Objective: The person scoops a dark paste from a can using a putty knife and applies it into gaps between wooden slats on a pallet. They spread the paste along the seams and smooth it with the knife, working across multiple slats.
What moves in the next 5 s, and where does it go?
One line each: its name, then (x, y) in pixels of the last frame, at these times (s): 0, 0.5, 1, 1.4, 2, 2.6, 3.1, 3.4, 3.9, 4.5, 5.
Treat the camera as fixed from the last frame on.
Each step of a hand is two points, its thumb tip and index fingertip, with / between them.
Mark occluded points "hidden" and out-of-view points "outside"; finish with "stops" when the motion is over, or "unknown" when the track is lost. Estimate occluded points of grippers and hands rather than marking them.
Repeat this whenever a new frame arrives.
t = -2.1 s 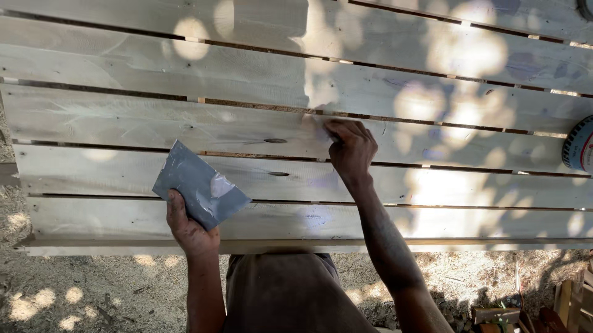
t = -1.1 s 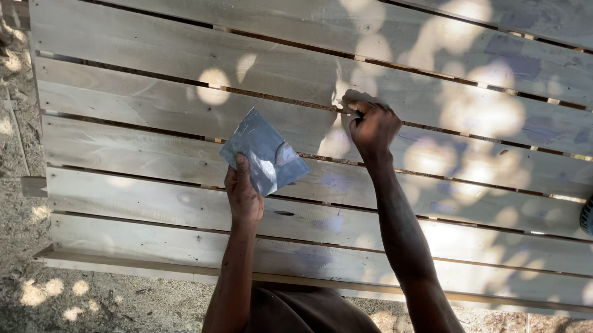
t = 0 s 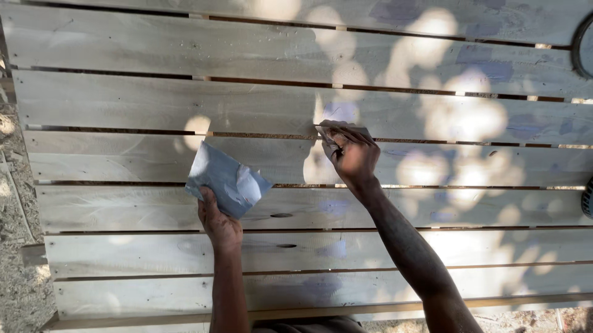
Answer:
large metal putty plate: (225, 179) (226, 191) (227, 185) (230, 171) (221, 188) (223, 185) (214, 181) (213, 170) (207, 178) (217, 174) (175, 265)
small metal putty scraper: (328, 140) (349, 121) (346, 76) (346, 64) (349, 14) outside outside outside outside (363, 56) (215, 316)
left hand: (201, 192)/(208, 175) (201, 200)/(211, 182) (202, 198)/(212, 182) (205, 188)/(216, 174) (195, 193)/(207, 178) (197, 185)/(206, 171) (188, 182)/(196, 166) (182, 175)/(195, 161) (183, 176)/(193, 163) (186, 180)/(199, 159) (142, 289)/(159, 249)
right hand: (333, 139)/(333, 130) (361, 122)/(350, 112) (355, 79)/(345, 67) (347, 75)/(342, 68) (370, 15)/outside outside outside outside outside (379, 65)/(358, 50) (216, 324)/(207, 331)

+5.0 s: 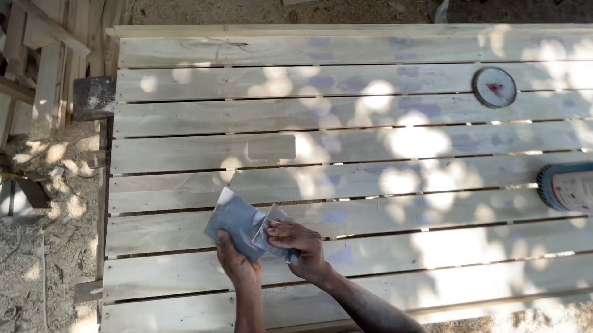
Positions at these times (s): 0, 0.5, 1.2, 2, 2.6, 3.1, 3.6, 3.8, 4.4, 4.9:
large metal putty plate: (240, 225) (215, 253) (216, 233) (198, 303) (222, 242) (232, 216) (209, 263) (231, 276) (212, 295) (216, 285)
small metal putty scraper: (275, 232) (272, 231) (276, 253) (295, 186) (245, 230) (268, 238) (284, 183) (293, 186) (288, 181) (297, 189)
left hand: (220, 236)/(227, 219) (188, 265)/(194, 238) (196, 256)/(204, 241) (174, 327)/(183, 310) (202, 255)/(221, 251) (215, 223)/(229, 218) (189, 276)/(196, 263) (207, 292)/(216, 279) (192, 310)/(205, 300) (193, 301)/(203, 281)
right hand: (276, 245)/(272, 240) (285, 238)/(264, 232) (283, 259)/(263, 257) (298, 198)/(283, 186) (258, 238)/(233, 239) (281, 244)/(263, 243) (295, 187)/(280, 181) (295, 193)/(281, 184) (292, 179)/(280, 178) (308, 186)/(296, 185)

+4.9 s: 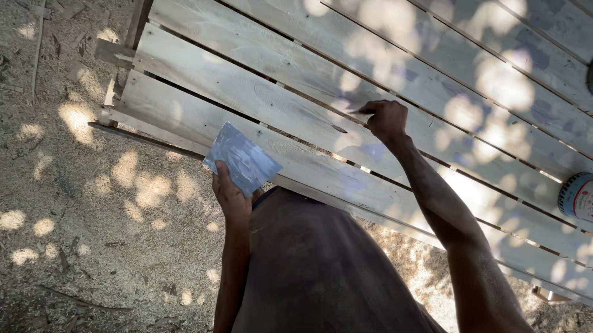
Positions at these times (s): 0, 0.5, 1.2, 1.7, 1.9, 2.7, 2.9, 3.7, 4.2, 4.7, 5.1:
large metal putty plate: (241, 160) (265, 122) (306, 115) (234, 110) (220, 141) (185, 162) (192, 162) (231, 131) (242, 133) (206, 121) (203, 149)
small metal putty scraper: (359, 112) (313, 165) (343, 135) (361, 125) (355, 100) (361, 93) (362, 100) (303, 115) (297, 148) (256, 196) (251, 216)
left hand: (217, 164)/(226, 149) (242, 138)/(255, 119) (297, 109)/(296, 112) (215, 111)/(222, 106) (198, 141)/(206, 135) (162, 162)/(172, 158) (166, 163)/(178, 158) (205, 132)/(207, 128) (210, 151)/(223, 129) (189, 172)/(209, 145) (194, 203)/(202, 161)
right hand: (373, 115)/(362, 108) (316, 173)/(316, 166) (354, 149)/(338, 133) (362, 125)/(362, 117) (358, 106)/(358, 100) (363, 104)/(362, 94) (372, 105)/(374, 99) (304, 116)/(305, 112) (306, 156)/(296, 150) (264, 213)/(251, 196) (240, 228)/(242, 218)

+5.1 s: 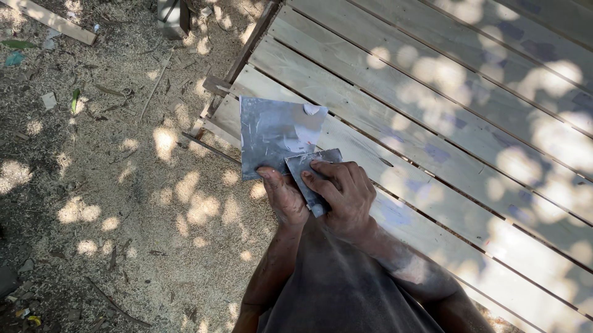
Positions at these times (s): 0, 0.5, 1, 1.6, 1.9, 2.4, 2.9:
large metal putty plate: (278, 137) (287, 156) (285, 136) (236, 149) (248, 171) (255, 171) (262, 165)
small metal putty scraper: (313, 176) (324, 166) (322, 153) (398, 147) (383, 162) (385, 167) (397, 174)
left hand: (262, 174)/(272, 149) (281, 187)/(264, 164) (264, 161)/(276, 137) (231, 170)/(223, 153) (229, 177)/(235, 169) (240, 179)/(243, 172) (243, 173)/(249, 167)
right hand: (301, 186)/(307, 174) (332, 181)/(324, 162) (324, 170)/(316, 147) (392, 145)/(401, 142) (380, 160)/(387, 154) (380, 165)/(390, 158) (396, 169)/(406, 168)

